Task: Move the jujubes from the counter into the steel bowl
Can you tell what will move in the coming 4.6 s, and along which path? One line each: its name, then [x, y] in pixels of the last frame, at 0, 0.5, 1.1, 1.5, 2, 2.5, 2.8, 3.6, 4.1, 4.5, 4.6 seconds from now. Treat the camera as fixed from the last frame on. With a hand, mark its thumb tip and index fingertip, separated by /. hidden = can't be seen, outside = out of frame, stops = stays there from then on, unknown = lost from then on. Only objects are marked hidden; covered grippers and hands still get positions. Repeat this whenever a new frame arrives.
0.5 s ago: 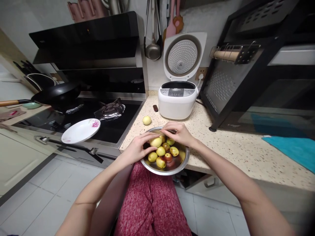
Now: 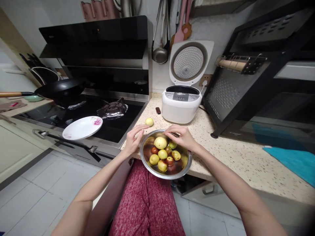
steel bowl: [166, 154] [166, 154] [166, 154] [166, 154] [166, 154] [166, 154] [166, 154] [165, 152] [167, 144] stops
large pale yellow jujube: [160, 143] [160, 143] [160, 143] [160, 143] [160, 143] [160, 143] [160, 143] [161, 141] [163, 135] stops
large yellow-green jujube: [149, 122] [149, 122] [148, 124] [146, 124] [159, 150] [161, 156] [161, 156] [160, 151] [161, 144] stops
left hand: [143, 131]/[149, 129] [151, 129]/[153, 121] [148, 129]/[150, 122] [149, 129]/[148, 121] [162, 159]/[168, 143] [164, 168]/[169, 148] [154, 158]/[162, 145] [160, 165]/[170, 166] [156, 167]/[161, 142] [154, 163]/[156, 132] [154, 161]/[155, 130]
right hand: [166, 134]/[163, 136] [164, 134]/[162, 136] [164, 134]/[162, 136] [165, 134]/[162, 136] [165, 134]/[162, 136] [165, 134]/[163, 137] [165, 135]/[162, 137] [166, 133]/[163, 134] [168, 130]/[166, 132] [175, 127]/[174, 128] [175, 128]/[177, 130]

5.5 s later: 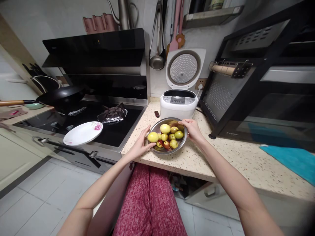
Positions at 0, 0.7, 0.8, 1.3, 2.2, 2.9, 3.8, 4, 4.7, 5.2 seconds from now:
steel bowl: [167, 136] [162, 129] [162, 129] [159, 126] [164, 122] [167, 126] [194, 150] [190, 159] [166, 159] [165, 160]
large pale yellow jujube: [165, 128] [154, 127] [153, 127] hidden hidden hidden [142, 125] stops
large yellow-green jujube: [153, 137] [150, 135] [149, 135] [146, 135] hidden hidden [142, 132] stops
left hand: [155, 145]/[150, 126] [161, 145]/[153, 122] [160, 144]/[152, 122] [157, 140]/[148, 123] [155, 140]/[149, 124] [160, 148]/[160, 132] [160, 151]/[167, 148] [160, 148]/[166, 144] [144, 140]/[158, 142] [143, 141]/[159, 144]
right hand: [178, 123]/[185, 128] [168, 115]/[173, 118] [168, 115]/[172, 117] [163, 113]/[166, 113] [164, 110]/[165, 109] [170, 112]/[172, 114] [207, 140]/[226, 151] [203, 149]/[219, 159] [173, 135]/[182, 143] [163, 130]/[159, 126]

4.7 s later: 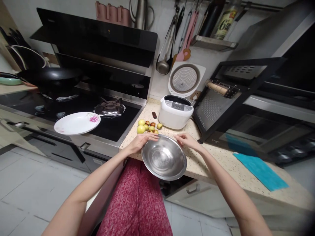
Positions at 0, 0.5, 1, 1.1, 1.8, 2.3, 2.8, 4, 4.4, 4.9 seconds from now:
steel bowl: [164, 157] [165, 157] [166, 157] [166, 158] [166, 160] [167, 157] [167, 157] [170, 161] [170, 162] [171, 165]
brownish yellow jujube: [159, 126] [159, 126] [161, 128] [162, 129] [166, 135] [166, 152] [167, 151] [169, 151] [170, 151] [168, 156]
left hand: [148, 137]/[158, 141] [148, 138]/[159, 143] [150, 141]/[160, 142] [150, 141]/[160, 142] [149, 141]/[159, 142] [149, 140]/[159, 144] [149, 143]/[159, 145] [151, 164]/[161, 153] [154, 162]/[163, 163] [155, 166]/[163, 167]
right hand: [172, 136]/[177, 144] [160, 131]/[157, 126] [160, 132]/[157, 129] [160, 132]/[157, 130] [166, 138]/[161, 133] [164, 151]/[160, 152] [164, 149]/[161, 152] [162, 136]/[159, 138] [165, 139]/[159, 138] [160, 140]/[156, 135]

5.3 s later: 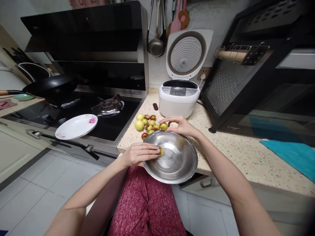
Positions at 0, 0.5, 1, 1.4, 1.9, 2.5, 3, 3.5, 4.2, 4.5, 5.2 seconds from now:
small green jujube: [163, 127] [163, 135] [157, 143] [165, 138] [164, 143] [170, 147] stops
red jujube: [145, 136] [145, 136] [144, 134] [144, 136] [142, 132] [147, 141] [153, 145] [160, 137] [162, 145] stops
yellow jujube: [151, 132] [151, 132] [151, 132] [151, 132] [151, 132] [151, 132] [151, 132] [151, 132] [151, 132] [147, 132] [142, 132]
left hand: [151, 164]/[159, 157] [146, 169]/[159, 150] [146, 136]/[149, 130] [148, 139]/[151, 134] [144, 136]/[144, 129] [150, 148]/[146, 136] [152, 150]/[147, 137] [144, 146]/[151, 146] [141, 135]/[146, 128] [148, 137]/[152, 126] [145, 135]/[149, 129]
right hand: [165, 131]/[159, 124] [165, 140]/[157, 135] [160, 149]/[152, 142] [166, 141]/[159, 137] [166, 146]/[159, 145] [156, 144]/[149, 139] [155, 148]/[148, 142] [163, 141]/[155, 138] [160, 144]/[157, 141] [160, 141]/[158, 141] [158, 141]/[157, 142]

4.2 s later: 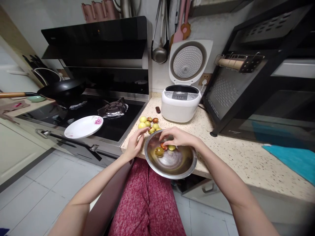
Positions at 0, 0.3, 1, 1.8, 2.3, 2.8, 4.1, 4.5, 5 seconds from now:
steel bowl: [170, 154] [170, 154] [170, 154] [170, 154] [170, 154] [170, 154] [157, 153] [145, 152] [146, 151]
brownish yellow jujube: [159, 151] [159, 151] [159, 151] [159, 151] hidden hidden [150, 148] [140, 147] [140, 147]
small green jujube: [172, 147] [172, 147] [172, 147] [172, 147] [172, 147] [172, 147] [163, 152] [150, 159] [156, 148]
red jujube: [164, 146] [165, 146] [166, 145] [166, 145] [166, 145] [166, 145] [157, 145] [146, 143] [146, 142]
yellow jujube: [152, 130] [150, 131] [147, 133] [156, 148] [160, 154] [162, 156] [151, 156] [140, 155] [141, 155]
left hand: [144, 136]/[149, 130] [150, 138]/[155, 128] [148, 136]/[151, 131] [156, 151]/[162, 145] [163, 158]/[168, 156] [162, 159]/[166, 158] [139, 147]/[151, 131] [130, 145]/[139, 130] [131, 145]/[139, 134]
right hand: [162, 145]/[159, 143] [162, 143]/[160, 142] [160, 142]/[160, 144] [159, 136]/[158, 138] [160, 135]/[159, 136] [160, 136]/[159, 138] [166, 125]/[161, 127] [161, 134]/[155, 131] [161, 133]/[158, 131]

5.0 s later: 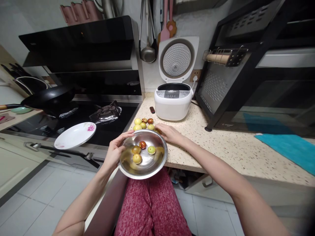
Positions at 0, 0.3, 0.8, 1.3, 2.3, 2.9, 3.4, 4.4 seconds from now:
steel bowl: [142, 154] [149, 156] [160, 150] [160, 150] [159, 149] [162, 149] stops
brownish yellow jujube: [136, 150] [142, 151] [150, 146] [151, 144] [150, 146] [151, 148] stops
small green jujube: [152, 150] [157, 151] [162, 155] [161, 157] [163, 155] [166, 153] [168, 155] [169, 156]
red jujube: [142, 145] [148, 145] hidden hidden [158, 143] [157, 142] [158, 143] hidden
yellow jujube: [137, 159] [143, 159] [153, 153] [153, 153] [152, 154] [155, 155] stops
green and brown jujube: [158, 130] [160, 122] [157, 144] [159, 146] [162, 147] [164, 145] [164, 146] hidden
yellow-green jujube: [151, 127] [151, 127] [151, 127] [151, 127] [151, 127] [150, 127] [151, 127] [160, 148]
left hand: [126, 150]/[134, 137] [131, 150]/[137, 141] [143, 140]/[147, 136] [142, 140]/[149, 141] [143, 144]/[153, 142] [145, 150]/[154, 145] [146, 151]/[155, 145] [143, 148]/[153, 144]
right hand: [156, 134]/[154, 132] [159, 127]/[156, 121] [158, 150]/[151, 147] [160, 151]/[153, 149] [157, 123]/[155, 124] [149, 128]/[147, 127] [150, 130]/[147, 128] [160, 154]/[155, 149]

